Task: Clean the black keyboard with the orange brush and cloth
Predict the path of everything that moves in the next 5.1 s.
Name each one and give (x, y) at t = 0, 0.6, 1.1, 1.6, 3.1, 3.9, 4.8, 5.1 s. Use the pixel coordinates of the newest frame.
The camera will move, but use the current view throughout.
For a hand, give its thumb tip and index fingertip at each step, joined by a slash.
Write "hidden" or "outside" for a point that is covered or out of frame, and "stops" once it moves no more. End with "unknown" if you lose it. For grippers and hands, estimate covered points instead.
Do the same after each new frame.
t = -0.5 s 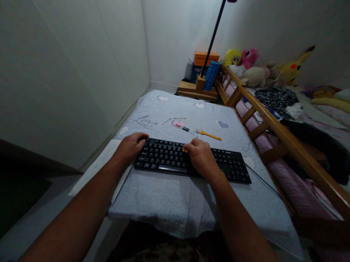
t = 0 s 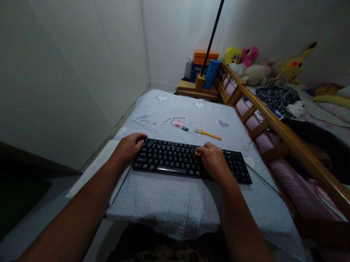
small orange cloth: (197, 152) (211, 154) (214, 155) (193, 147) (210, 152) (205, 154) (187, 171) (186, 173)
left hand: (144, 141)/(148, 138) (144, 141)/(147, 138) (143, 141)/(147, 138) (144, 141)/(147, 138) (129, 132)/(134, 128) (134, 136)/(139, 134) (182, 171)/(182, 167) (182, 171)/(180, 170)
right hand: (201, 152)/(195, 153) (215, 155)/(209, 154) (217, 155)/(213, 155) (199, 148)/(191, 148) (212, 153)/(206, 153) (208, 154)/(204, 154) (187, 165)/(188, 162) (183, 165)/(183, 168)

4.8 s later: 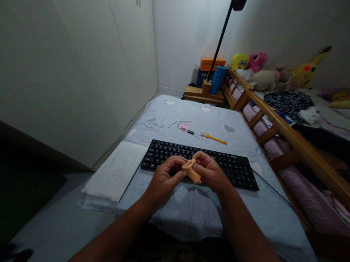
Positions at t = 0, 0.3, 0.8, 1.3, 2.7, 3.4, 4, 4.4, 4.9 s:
small orange cloth: (192, 171) (191, 173) (178, 167) (145, 143) (161, 157) (178, 156) (171, 158) (154, 156) (156, 153)
left hand: (187, 171)/(187, 168) (188, 171)/(185, 170) (175, 161)/(171, 160) (150, 140)/(144, 133) (161, 157)/(162, 158) (178, 156)/(178, 157) (173, 158)/(170, 161) (155, 155)/(152, 158) (156, 153)/(155, 155)
right hand: (192, 165)/(193, 163) (188, 166)/(188, 168) (189, 164)/(192, 171) (238, 150)/(237, 151) (237, 154)/(236, 157) stops

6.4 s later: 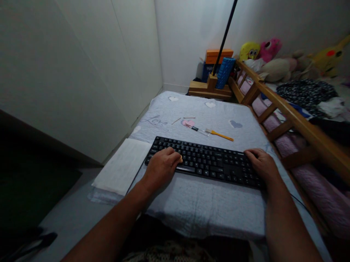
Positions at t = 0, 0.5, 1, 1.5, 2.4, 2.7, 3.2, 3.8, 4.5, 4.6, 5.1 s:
small orange cloth: (180, 159) (160, 155) (149, 154) (164, 157) (194, 163) (190, 163) (168, 158) (151, 156) (189, 165) (186, 165) (168, 164)
left hand: (180, 160)/(179, 163) (160, 156)/(159, 159) (148, 154)/(147, 157) (164, 157)/(165, 159) (194, 163)/(193, 166) (189, 163)/(188, 167) (168, 159)/(169, 161) (149, 156)/(150, 159) (189, 166)/(188, 168) (186, 165)/(185, 168) (169, 165)/(170, 166)

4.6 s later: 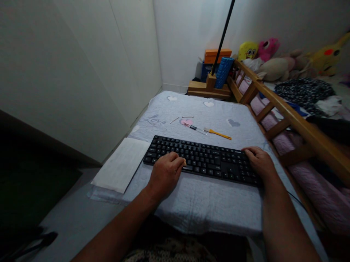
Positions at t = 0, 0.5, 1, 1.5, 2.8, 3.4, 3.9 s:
small orange cloth: (184, 163) (166, 162) (159, 161) (148, 157) (150, 154) (156, 156) (173, 162)
left hand: (184, 164)/(183, 166) (167, 163)/(168, 164) (159, 161)/(160, 164) (149, 157)/(149, 159) (149, 156)/(151, 157) (155, 157)/(156, 158) (172, 163)/(173, 164)

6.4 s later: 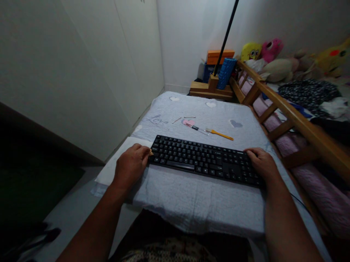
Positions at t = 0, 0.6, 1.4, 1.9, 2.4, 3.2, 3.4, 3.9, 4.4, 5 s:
small orange cloth: (150, 153) (187, 161) (179, 161) (162, 157) (153, 155) (182, 160) (174, 158) (161, 155) (154, 153) (181, 155)
left hand: (150, 154)/(150, 155) (185, 161)/(186, 164) (179, 161)/(179, 165) (161, 158)/(162, 160) (152, 155)/(153, 157) (181, 159)/(181, 163) (173, 158)/(174, 161) (161, 156)/(161, 158) (153, 154)/(154, 156) (180, 156)/(181, 158)

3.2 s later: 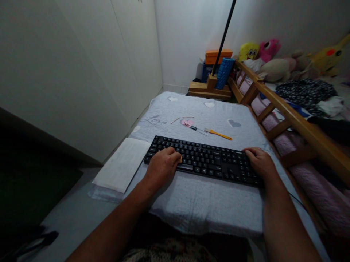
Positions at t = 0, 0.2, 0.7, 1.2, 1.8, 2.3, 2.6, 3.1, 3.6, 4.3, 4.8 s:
small orange cloth: (180, 160) (173, 159) (159, 156) (152, 154) (179, 156) (167, 154) (158, 152) (153, 151) (152, 149) (153, 149) (176, 153)
left hand: (179, 160)/(179, 163) (172, 159)/(172, 162) (159, 156)/(159, 158) (151, 154)/(152, 156) (178, 156)/(179, 159) (166, 154)/(167, 156) (157, 153)/(158, 154) (152, 151)/(153, 153) (151, 149)/(151, 151) (151, 150)/(151, 152) (175, 153)/(175, 154)

